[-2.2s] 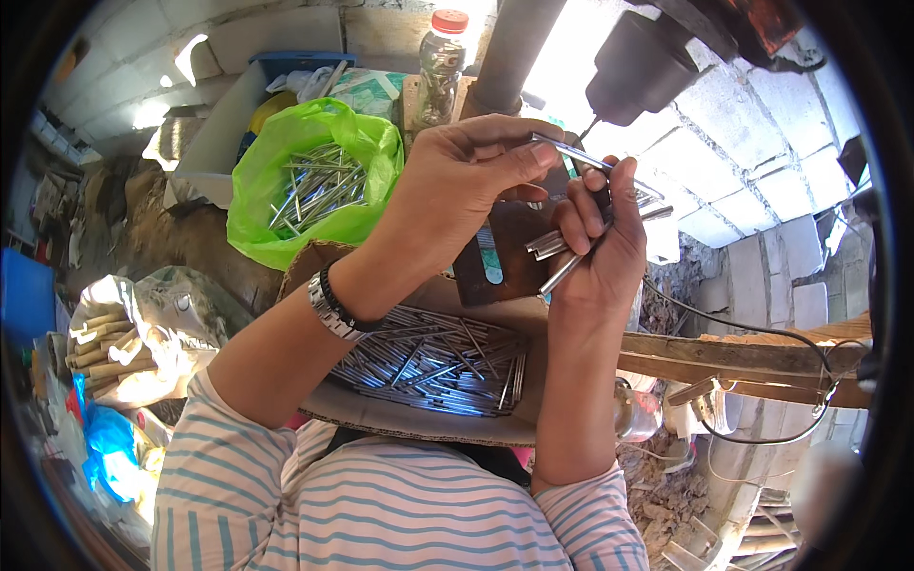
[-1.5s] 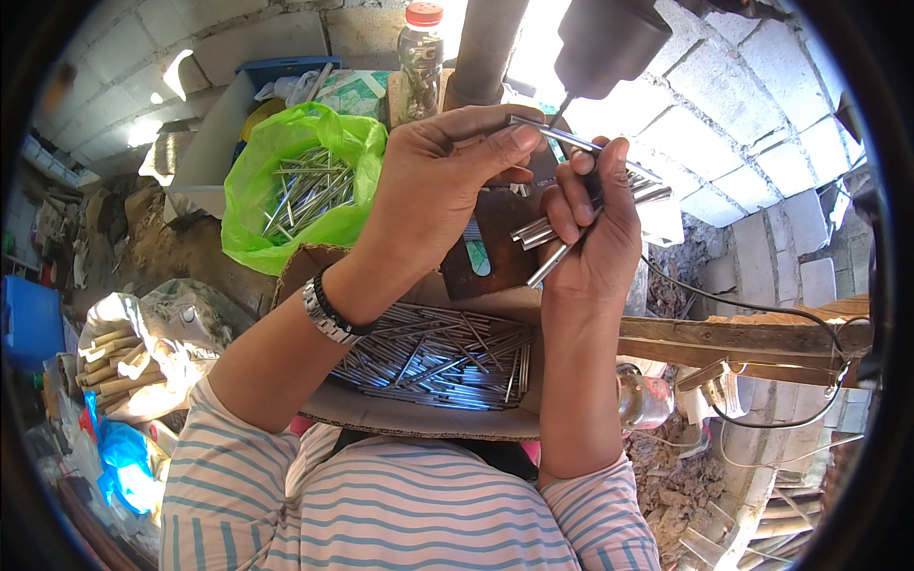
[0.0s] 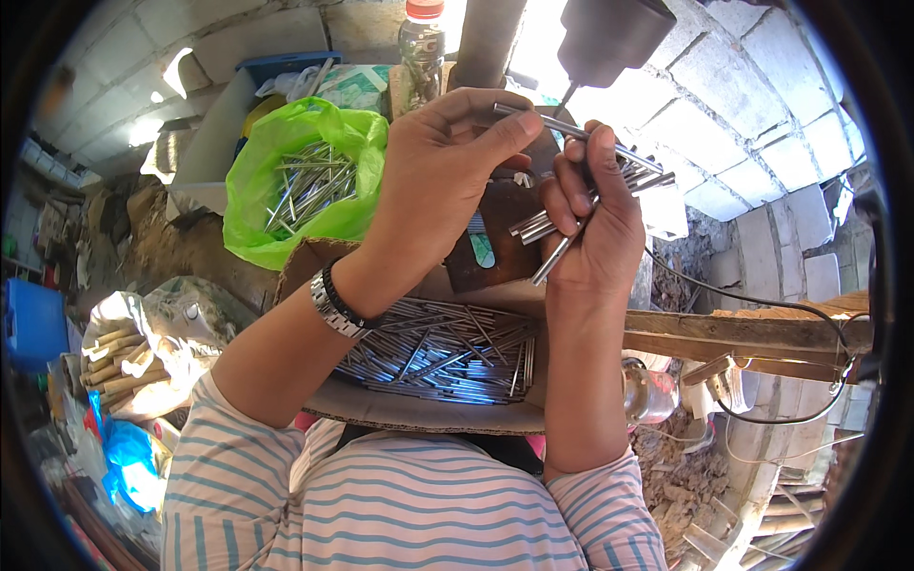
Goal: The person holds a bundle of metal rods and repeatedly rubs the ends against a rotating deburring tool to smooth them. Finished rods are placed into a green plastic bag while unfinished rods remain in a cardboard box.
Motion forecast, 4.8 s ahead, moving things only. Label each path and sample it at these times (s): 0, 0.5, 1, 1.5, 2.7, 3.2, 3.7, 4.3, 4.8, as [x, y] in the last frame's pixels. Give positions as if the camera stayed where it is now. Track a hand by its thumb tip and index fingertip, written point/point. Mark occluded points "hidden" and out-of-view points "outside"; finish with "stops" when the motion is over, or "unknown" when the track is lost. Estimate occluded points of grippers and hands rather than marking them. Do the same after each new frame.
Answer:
right hand: [610, 131]/[588, 130] [617, 137]/[597, 128] [631, 142]/[600, 131] [623, 141]/[601, 129] [613, 136]/[593, 126] [623, 139]/[594, 126] [633, 141]/[601, 126] [626, 139]/[602, 126] [613, 139]/[592, 126]

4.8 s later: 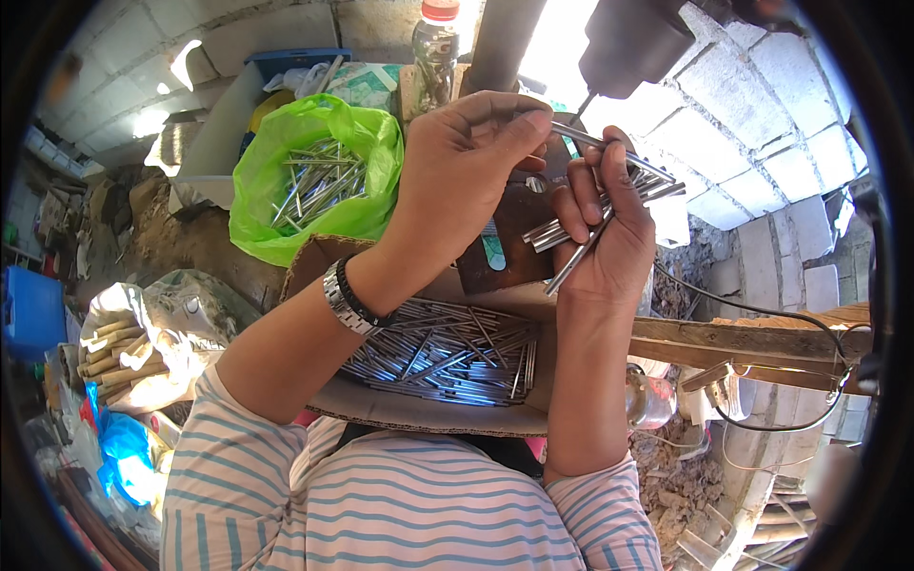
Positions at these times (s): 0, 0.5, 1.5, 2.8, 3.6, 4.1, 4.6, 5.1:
thin metal rod: [603, 146] [458, 64] hidden hidden hidden hidden hidden hidden
thin metal rod: hidden hidden hidden [573, 133] [529, 109] [493, 105] stops
bundle of metal rods: [603, 216] [606, 216] [605, 211] [596, 197] [602, 197] [604, 202] stops
left hand: [545, 125]/[546, 110] [354, 81]/[361, 68] [280, 183]/[274, 177] [529, 122]/[530, 119] [474, 99]/[471, 90] [494, 113]/[499, 100] [524, 119]/[517, 103] [523, 120]/[517, 103]
right hand: [625, 148]/[605, 133] [663, 158]/[613, 128] [650, 160]/[622, 147] [623, 138]/[581, 128] [592, 131]/[572, 122] [593, 132]/[569, 135] [584, 139]/[570, 140] [587, 141]/[571, 138]

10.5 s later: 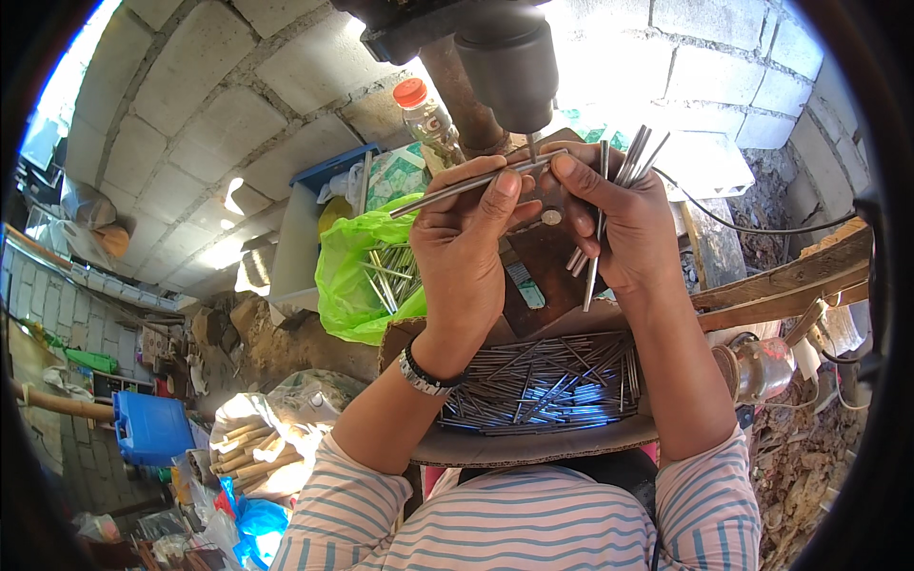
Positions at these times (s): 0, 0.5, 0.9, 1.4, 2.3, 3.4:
thin metal rod: [471, 183] [448, 194] [487, 212] hidden hidden hidden
left hand: [509, 180]/[501, 160] [474, 181]/[487, 169] [542, 252]/[525, 238] [394, 196]/[375, 196] [513, 183]/[515, 160] [510, 179]/[515, 158]
right hand: [563, 159]/[557, 162] [609, 128]/[579, 142] [639, 129]/[599, 131] [629, 128]/[597, 136] [580, 145]/[566, 142] [587, 144]/[572, 147]

